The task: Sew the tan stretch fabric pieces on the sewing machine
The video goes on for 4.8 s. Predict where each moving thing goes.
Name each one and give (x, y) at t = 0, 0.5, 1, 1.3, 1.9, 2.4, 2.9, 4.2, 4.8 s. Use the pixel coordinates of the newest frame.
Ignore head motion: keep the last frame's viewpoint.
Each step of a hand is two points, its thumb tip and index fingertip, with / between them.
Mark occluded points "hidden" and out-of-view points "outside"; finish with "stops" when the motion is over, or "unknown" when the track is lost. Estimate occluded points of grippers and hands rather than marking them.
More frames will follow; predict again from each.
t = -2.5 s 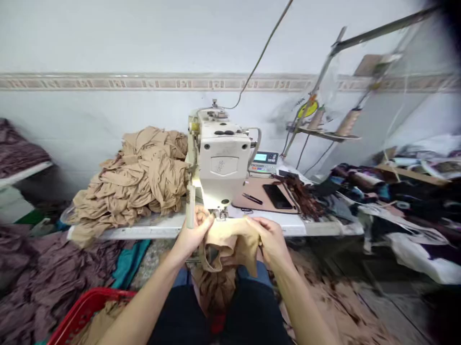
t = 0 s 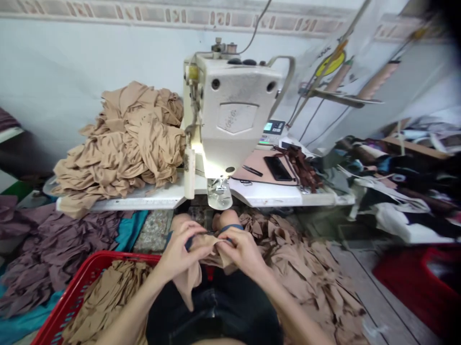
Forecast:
tan stretch fabric piece: (203, 259) (229, 260) (215, 246) (221, 238) (222, 224) (225, 213) (207, 215) (227, 259) (223, 247)
left hand: (211, 248)/(208, 233) (225, 251)/(222, 260) (207, 234)/(213, 231) (207, 219)/(212, 225) (211, 196)/(204, 202) (217, 185)/(207, 188) (191, 200)/(187, 204) (216, 247)/(215, 250) (204, 230)/(214, 232)
right hand: (218, 242)/(216, 245) (234, 248)/(236, 256) (229, 232)/(231, 245) (239, 217)/(238, 229) (242, 196)/(242, 205) (244, 190)/(243, 196) (232, 218)/(222, 228) (240, 239)/(241, 253) (242, 227)/(239, 238)

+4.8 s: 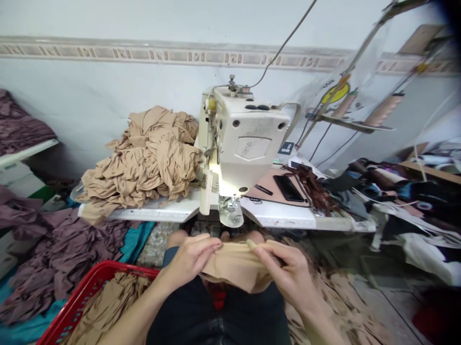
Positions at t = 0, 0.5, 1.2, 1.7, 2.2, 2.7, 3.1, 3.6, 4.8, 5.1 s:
tan stretch fabric piece: (234, 265) (237, 246) (236, 235) (243, 248) hidden hidden hidden hidden hidden hidden
tan stretch fabric piece: hidden hidden hidden hidden (182, 161) (199, 253) (222, 279) (242, 308) (229, 255) (233, 244)
left hand: (215, 246)/(225, 249) (222, 219)/(218, 231) (221, 204)/(215, 209) (173, 188)/(172, 192) (187, 167)/(188, 170) (206, 241)/(206, 248) (217, 263)/(217, 266) (239, 314)/(228, 319) (222, 225)/(223, 234) (223, 213)/(215, 220)
right hand: (254, 247)/(251, 257) (258, 220)/(254, 227) (257, 226)/(257, 237) (276, 246)/(269, 251) unknown

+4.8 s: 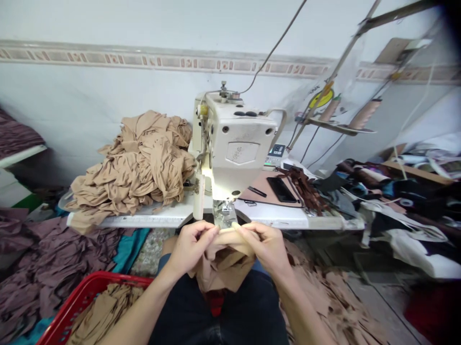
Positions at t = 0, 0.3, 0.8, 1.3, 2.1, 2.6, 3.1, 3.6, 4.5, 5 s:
tan stretch fabric piece: (224, 261) (228, 249) (227, 240) (208, 241) (227, 286) (236, 295) (229, 271) (226, 247) (229, 253) hidden
left hand: (216, 229)/(218, 239) (217, 217)/(209, 225) (222, 206)/(212, 210) (193, 225)/(189, 232) (210, 260)/(209, 258) (227, 274)/(225, 280) (216, 246)/(222, 253) (217, 217)/(211, 221) (185, 210)/(186, 213) (160, 201)/(165, 197)
right hand: (238, 228)/(237, 236) (240, 219)/(242, 229) (241, 210)/(243, 220) (244, 242)/(239, 253) (219, 289)/(241, 300) (239, 273)/(241, 284) (240, 249)/(238, 259) (239, 218)/(240, 226) (257, 258)/(247, 266) unknown

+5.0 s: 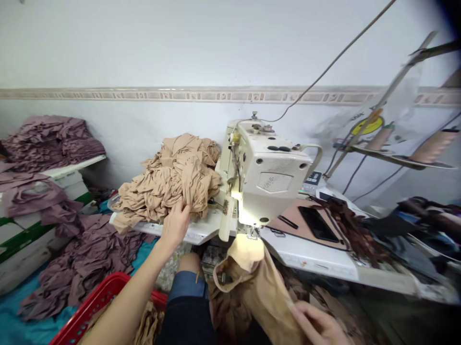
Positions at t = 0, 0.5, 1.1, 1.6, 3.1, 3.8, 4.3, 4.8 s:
tan stretch fabric piece: (190, 190) (208, 227) (222, 295) outside (253, 268) (248, 266) (234, 267) outside
left hand: (187, 213)/(191, 210) (213, 251)/(212, 255) (221, 279)/(217, 287) (244, 330)/(235, 342) (245, 237)/(236, 240) (232, 247)/(227, 253) (221, 244)/(219, 251) (244, 329)/(244, 319)

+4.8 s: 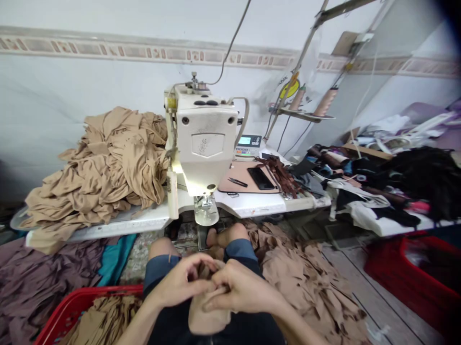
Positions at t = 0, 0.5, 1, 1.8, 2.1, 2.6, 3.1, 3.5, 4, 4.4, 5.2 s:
tan stretch fabric piece: (209, 305) (214, 275) (214, 257) (218, 229) (214, 233) (226, 247) (275, 280) hidden hidden hidden hidden
tan stretch fabric piece: hidden hidden hidden hidden hidden (142, 181) (149, 217) (179, 308) (217, 293) (210, 286) (204, 255)
left hand: (210, 285)/(210, 277) (202, 261)/(205, 255) (196, 237)/(201, 244) (201, 204)/(193, 205) (192, 205)/(190, 208) (161, 208)/(157, 207) (144, 230)/(144, 232) (191, 247)/(186, 254) (215, 285)/(211, 291) (210, 269)/(209, 275) (194, 225)/(197, 239)
right hand: (206, 304)/(226, 307) (225, 253)/(228, 264) (231, 232)/(230, 239) (233, 203)/(234, 208) (232, 218)/(233, 229) (247, 241)/(245, 249) (286, 243)/(288, 243) (192, 278)/(192, 274) (217, 281)/(224, 286) (214, 273)/(221, 277) (215, 223)/(219, 236)

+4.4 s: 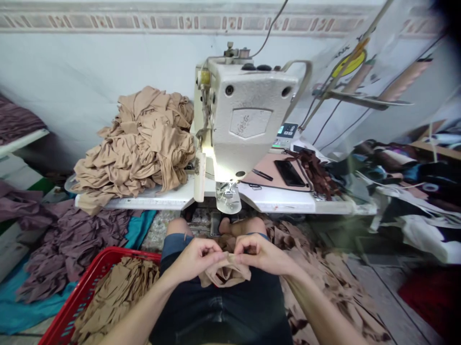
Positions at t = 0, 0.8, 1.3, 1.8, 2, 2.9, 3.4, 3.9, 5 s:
tan stretch fabric piece: (225, 270) (223, 240) (230, 228) (229, 222) (220, 224) (231, 278) (229, 265) (230, 243) (228, 224)
left hand: (227, 255)/(224, 259) (215, 211)/(216, 224) (221, 195)/(214, 195) (215, 191)/(210, 194) (201, 203)/(198, 207) (224, 262)/(222, 254) (221, 246)/(225, 240) (215, 222)/(219, 231) (215, 188)/(211, 192)
right hand: (232, 259)/(236, 264) (237, 212)/(239, 224) (243, 197)/(246, 209) (247, 199)/(246, 207) (249, 216)/(245, 224) (222, 277)/(243, 283) (238, 246)/(240, 259) (241, 223)/(240, 235) (248, 210)/(248, 221)

